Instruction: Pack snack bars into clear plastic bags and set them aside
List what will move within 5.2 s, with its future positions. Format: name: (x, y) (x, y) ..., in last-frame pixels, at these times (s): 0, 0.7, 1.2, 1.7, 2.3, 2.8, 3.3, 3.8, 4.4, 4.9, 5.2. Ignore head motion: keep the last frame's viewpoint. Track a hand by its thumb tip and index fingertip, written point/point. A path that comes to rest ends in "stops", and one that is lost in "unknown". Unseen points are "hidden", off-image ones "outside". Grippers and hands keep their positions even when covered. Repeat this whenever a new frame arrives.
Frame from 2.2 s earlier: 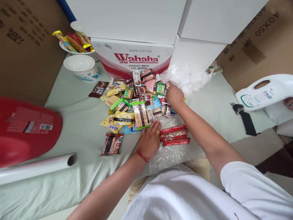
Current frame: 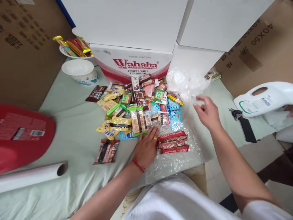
bunch of red snack bars: (173, 142) (173, 142) (173, 142) (173, 142) (173, 143) (172, 144) (173, 145) (171, 145) (164, 145) (163, 145) (169, 144)
clear plastic wrap sheet: (175, 152) (175, 149) (173, 148) (173, 151) (175, 154) (177, 154) (174, 154) (171, 155) (162, 149) (162, 144) (169, 143)
left hand: (155, 142)/(160, 130) (152, 132)/(153, 122) (152, 128)/(153, 129) (154, 128)/(156, 128) (159, 161)/(162, 162) (159, 163)/(161, 165) (156, 161)/(166, 156) (156, 161)/(165, 155) (158, 165)/(155, 157) (143, 152)/(144, 144) (160, 150)/(164, 142)
right hand: (192, 104)/(193, 98) (179, 123)/(178, 117) (180, 117)/(180, 117) (175, 126)/(168, 119) (190, 142)/(188, 144) (185, 132)/(179, 133) (195, 154)/(188, 148) (183, 158)/(176, 155) (170, 138)/(170, 138) (169, 137)/(168, 137) (172, 135)/(170, 133)

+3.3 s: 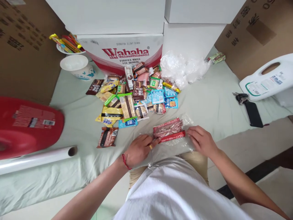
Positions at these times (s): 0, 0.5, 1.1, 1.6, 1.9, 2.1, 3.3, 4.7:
bunch of red snack bars: (169, 131) (167, 130) (161, 132) (160, 131) (166, 130) (168, 130) stops
clear plastic wrap sheet: (170, 139) (168, 140) (159, 135) (158, 130) (165, 129) (168, 129) (169, 127) (174, 127)
left hand: (152, 145)/(161, 140) (152, 145)/(161, 140) (153, 148)/(151, 141) (137, 136)/(137, 128) (155, 135)/(159, 127) (153, 134)/(156, 126) (142, 135)/(139, 129) (163, 132)/(168, 123)
right hand: (189, 138)/(183, 133) (176, 141)/(170, 139) (165, 124)/(166, 125) (164, 123)/(164, 123) (168, 121)/(166, 120) (172, 121)/(171, 115) (156, 145)/(149, 133) (182, 116)/(182, 118)

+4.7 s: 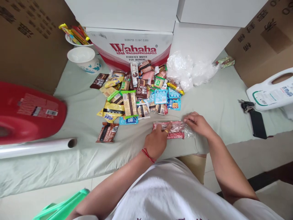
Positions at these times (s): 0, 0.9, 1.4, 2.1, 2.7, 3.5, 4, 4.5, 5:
bunch of red snack bars: (169, 130) (170, 131) (169, 130) (168, 130) (177, 130) (213, 81) (227, 63) (228, 65) (228, 65)
clear plastic wrap sheet: (174, 130) (171, 131) (169, 130) (169, 130) (177, 130) (213, 81) (227, 63) (228, 65) (228, 65)
left hand: (163, 134)/(169, 125) (163, 135)/(172, 127) (165, 133)/(165, 126) (166, 136)/(173, 129) (176, 131)/(178, 126) (196, 139)/(200, 134) unknown
right hand: (184, 119)/(183, 121) (182, 123)/(183, 127) (169, 139)/(169, 129) (191, 139)/(185, 134) (178, 132)/(175, 124) unknown

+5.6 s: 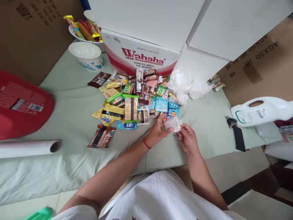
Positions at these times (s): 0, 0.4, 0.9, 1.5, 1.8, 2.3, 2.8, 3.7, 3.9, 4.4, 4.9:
crumpled clear plastic wrap: (174, 124) (172, 125) (172, 124) (175, 127) (167, 125) (170, 128) (170, 129) (170, 128) (170, 126) (181, 119) (180, 139)
left hand: (173, 129)/(168, 116) (172, 128)/(167, 129) (166, 121)/(162, 125) (169, 127)/(163, 125) (162, 121)/(157, 119) (166, 122)/(161, 118) (166, 123)/(163, 125) (157, 123)/(156, 123) (155, 123)/(154, 124) (154, 120)/(153, 119) (169, 121)/(165, 111)
right hand: (180, 126)/(180, 127) (176, 127)/(177, 130) (178, 129)/(178, 133) (184, 122)/(179, 123) (184, 128)/(181, 131) (175, 128)/(176, 129) (178, 129)/(178, 131) (181, 128)/(181, 128) (185, 127)/(185, 128) (200, 125)/(200, 126) (210, 143)/(208, 145)

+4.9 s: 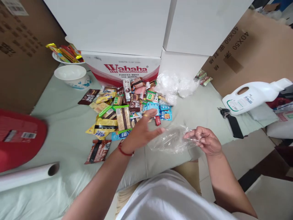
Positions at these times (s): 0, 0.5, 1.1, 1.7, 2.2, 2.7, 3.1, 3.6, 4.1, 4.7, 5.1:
crumpled clear plastic wrap: (173, 139) (166, 142) (175, 153) (164, 152) (161, 142) (161, 139) (163, 141) (173, 143) (167, 137) (172, 140) (186, 147)
left hand: (158, 125)/(153, 116) (155, 132)/(153, 136) (160, 140)/(161, 145) (154, 140)/(149, 151) (148, 136)/(145, 146) (152, 155)/(153, 143) (152, 148)/(156, 152) (168, 146)/(166, 154) (140, 143)/(137, 147) (141, 146)/(141, 136) (170, 145)/(163, 139)
right hand: (200, 138)/(200, 140) (191, 136)/(191, 137) (199, 124)/(198, 126) (183, 133)/(181, 135) (179, 139)/(176, 140) (180, 139)/(172, 141) (182, 140)/(174, 142) (185, 142)/(180, 140) (192, 141)/(188, 138) (189, 151)/(187, 155) (197, 148)/(193, 152)

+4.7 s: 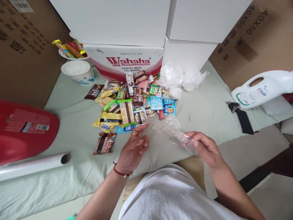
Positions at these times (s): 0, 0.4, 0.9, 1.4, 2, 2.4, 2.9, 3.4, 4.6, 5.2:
crumpled clear plastic wrap: (176, 132) (190, 139) (186, 139) (180, 138) (178, 141) (188, 144) (183, 156) (179, 148) (169, 146) (170, 147)
left hand: (145, 136)/(145, 127) (174, 136)/(167, 132) (169, 134)/(165, 136) (159, 137)/(160, 138) (154, 130)/(163, 131) (169, 138)/(181, 150) (168, 120)/(180, 122) (163, 153)/(159, 154) (143, 134)/(141, 137) (145, 133)/(146, 136)
right hand: (194, 143)/(192, 147) (202, 140)/(198, 144) (207, 139)/(197, 143) (209, 139)/(195, 144) (188, 122)/(185, 125) (194, 123)/(191, 130) (186, 143)/(185, 151) (186, 130)/(184, 137) (184, 130)/(186, 132) (159, 133)/(154, 129)

